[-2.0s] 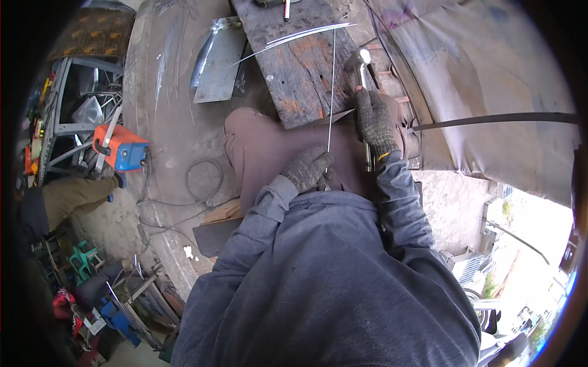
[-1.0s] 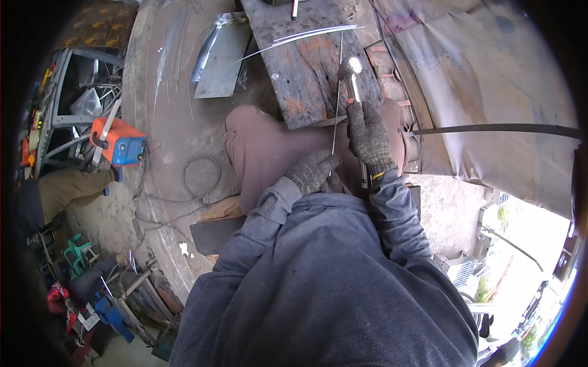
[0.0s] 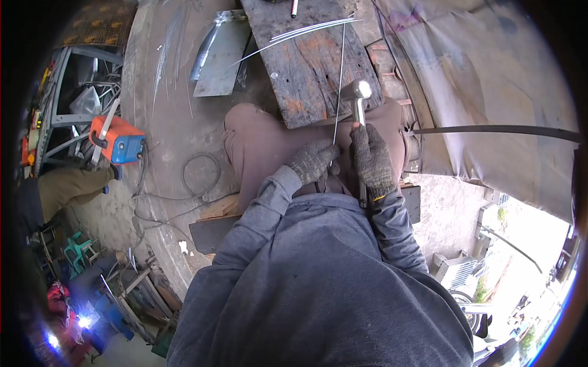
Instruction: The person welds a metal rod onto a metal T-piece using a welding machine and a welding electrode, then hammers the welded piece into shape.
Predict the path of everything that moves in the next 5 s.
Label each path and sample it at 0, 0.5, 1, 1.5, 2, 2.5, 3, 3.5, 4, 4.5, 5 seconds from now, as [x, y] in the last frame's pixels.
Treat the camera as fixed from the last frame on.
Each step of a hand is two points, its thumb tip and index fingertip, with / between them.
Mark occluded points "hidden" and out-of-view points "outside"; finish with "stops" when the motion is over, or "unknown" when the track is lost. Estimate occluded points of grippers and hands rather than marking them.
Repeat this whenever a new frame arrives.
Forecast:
steel hammer: [359, 114] [355, 102] [356, 70] [369, 73] [370, 71] [371, 59] [371, 73] [370, 73] [370, 74] [371, 74] [369, 94]
thin metal rod: [339, 90] [339, 90] [339, 94] [350, 116] [385, 98] [398, 100] [357, 122] [337, 112] [338, 99] [340, 95] [340, 94]
left hand: [334, 153]/[336, 156] [331, 153]/[337, 152] [336, 158]/[337, 158] [356, 160]/[356, 140] [401, 138]/[369, 72] [411, 135]/[378, 79] [370, 185]/[362, 158] [330, 184]/[331, 180] [332, 172]/[333, 173] [334, 165]/[332, 165] [335, 163]/[333, 163]
right hand: [354, 133]/[352, 134] [353, 114]/[348, 123] [354, 77]/[353, 92] [367, 78]/[367, 88] [365, 78]/[362, 85] [366, 81]/[364, 87] [367, 79]/[368, 87] [367, 79]/[366, 91] [366, 79]/[367, 89] [365, 81]/[367, 87] [364, 111]/[362, 115]

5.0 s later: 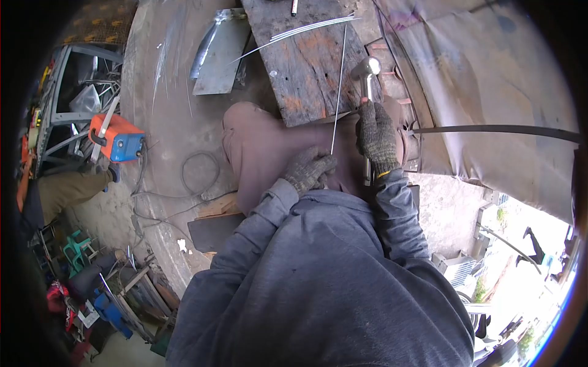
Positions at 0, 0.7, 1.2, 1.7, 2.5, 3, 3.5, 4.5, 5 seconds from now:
steel hammer: [368, 93] [352, 108] [353, 97] [352, 88] [353, 75] [354, 64] [370, 72] [370, 72] [358, 84]
left hand: [333, 161]/[332, 161] [334, 162]/[333, 162] [335, 163]/[333, 163] [336, 166]/[333, 167] [334, 172]/[333, 176] [333, 174]/[331, 176] [330, 168]/[332, 173] stops
right hand: [364, 109]/[361, 114] [352, 127]/[346, 132] [349, 115]/[345, 116] [348, 102]/[350, 114] [347, 85]/[351, 99] [350, 73]/[356, 82] [364, 80]/[365, 88] [366, 79]/[368, 89] [349, 111]/[353, 104]

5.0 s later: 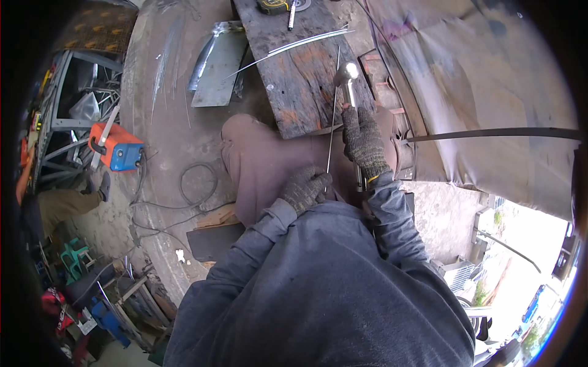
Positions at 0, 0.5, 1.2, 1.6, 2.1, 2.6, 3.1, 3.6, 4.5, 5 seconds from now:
steel hammer: [351, 96] [347, 96] [348, 88] [357, 85] [363, 94] [363, 93] [354, 93] [356, 98] [355, 112] [348, 106]
thin metal rod: [334, 111] [333, 112] [334, 113] [334, 111] [336, 112] [337, 113] [337, 112] [336, 112] [336, 99] [336, 97]
left hand: [329, 178]/[329, 180] [329, 179]/[328, 182] [330, 178]/[328, 181] [328, 179]/[327, 181] [329, 180]/[328, 183] [330, 180]/[329, 182] [331, 180]/[331, 181] [331, 180]/[330, 182] [328, 163]/[328, 168] [329, 151]/[330, 154]
right hand: [343, 122]/[347, 115] [340, 117]/[343, 118] [342, 101]/[346, 112] [347, 98]/[354, 100] [358, 102]/[358, 112] [358, 100]/[358, 117] [350, 108]/[353, 111] [352, 112]/[352, 127] [352, 128]/[350, 137] [346, 121]/[347, 129]

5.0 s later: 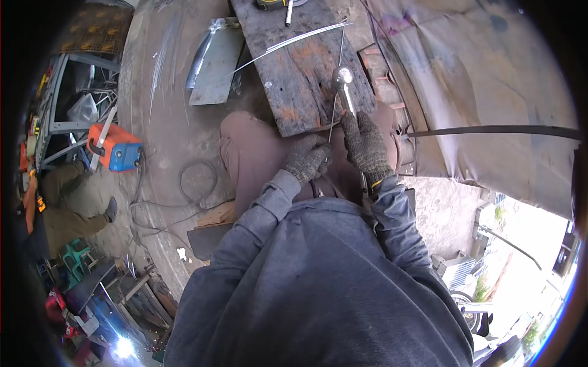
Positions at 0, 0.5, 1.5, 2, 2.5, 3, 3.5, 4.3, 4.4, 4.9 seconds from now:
steel hammer: [348, 103] [355, 107] [355, 120] [366, 112] [365, 110] [369, 88] [361, 188] [362, 189] [362, 188] [364, 117]
thin metal rod: [335, 94] [338, 80] [339, 85] [347, 122] [359, 131] [350, 109] [347, 84] [356, 76] [357, 77] [339, 96]
left hand: [328, 148]/[329, 151] [331, 141]/[333, 143] [334, 138]/[333, 144] [357, 148]/[369, 152] [350, 129]/[370, 143] [312, 89]/[355, 99] [301, 64]/[360, 80] [304, 67]/[364, 84] [309, 65]/[368, 84] [317, 64]/[335, 64]
right hand: [346, 118]/[347, 125] [350, 122]/[349, 133] [350, 146]/[349, 140] [360, 127]/[353, 138] [361, 126]/[352, 134] [360, 132]/[353, 135] [354, 130]/[351, 135] [355, 142]/[359, 127] [355, 144]/[359, 128] [360, 131]/[355, 134]

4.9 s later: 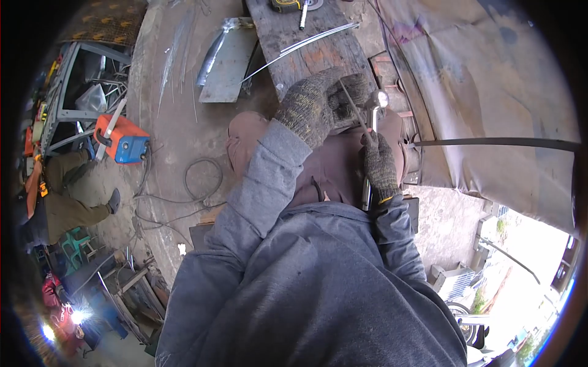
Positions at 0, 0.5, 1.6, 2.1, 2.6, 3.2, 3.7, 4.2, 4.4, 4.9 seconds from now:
steel hammer: [373, 123] [374, 122] [373, 124] [373, 124] [375, 124] [381, 103] [373, 123] [372, 124] [373, 123] [380, 82]
thin metal rod: [350, 101] [273, 72] [357, 101] [365, 144] [374, 125] [379, 125] [331, 126] [333, 130] [334, 130] [328, 133]
left hand: [330, 69]/[347, 70] [294, 50]/[321, 48] [339, 159]/[345, 158] [364, 166]/[381, 172] [350, 105]/[386, 114] [354, 102]/[381, 114] [323, 196]/[324, 200] [301, 208]/[312, 200] [303, 205]/[313, 198] [292, 212]/[303, 199]
right hand: [368, 137]/[363, 139] [370, 134]/[363, 142] [369, 135]/[363, 141] [368, 139]/[363, 143] [369, 139]/[358, 144] [373, 137]/[361, 142] [368, 135]/[360, 142] [368, 135]/[360, 147] [368, 132]/[363, 141] [374, 94]/[373, 104]

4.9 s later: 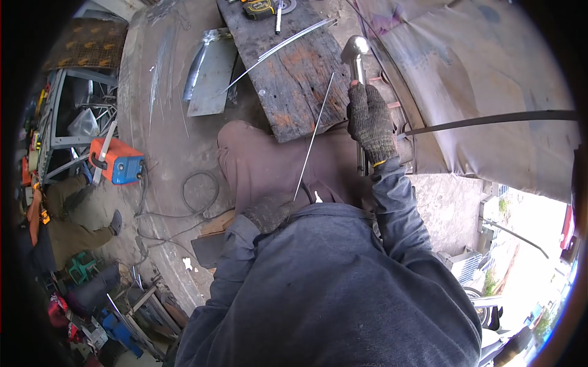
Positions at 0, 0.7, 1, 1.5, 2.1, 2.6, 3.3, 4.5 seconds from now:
steel hammer: [358, 75] [348, 81] [343, 88] [348, 80] [353, 82] [342, 89] [346, 96] [359, 108]
left hand: [287, 214]/[298, 201] [285, 211]/[291, 205] [284, 214]/[291, 207] [283, 214]/[292, 206] [285, 213]/[292, 206] [288, 213]/[293, 206] [290, 211]/[294, 207] [299, 204]/[304, 211]
right hand: [353, 88]/[354, 98] [347, 108]/[345, 98] [344, 108]/[344, 96] [345, 93]/[345, 105] [350, 95]/[350, 104] [339, 100]/[345, 117] [343, 114]/[345, 122] [358, 118]/[352, 131]

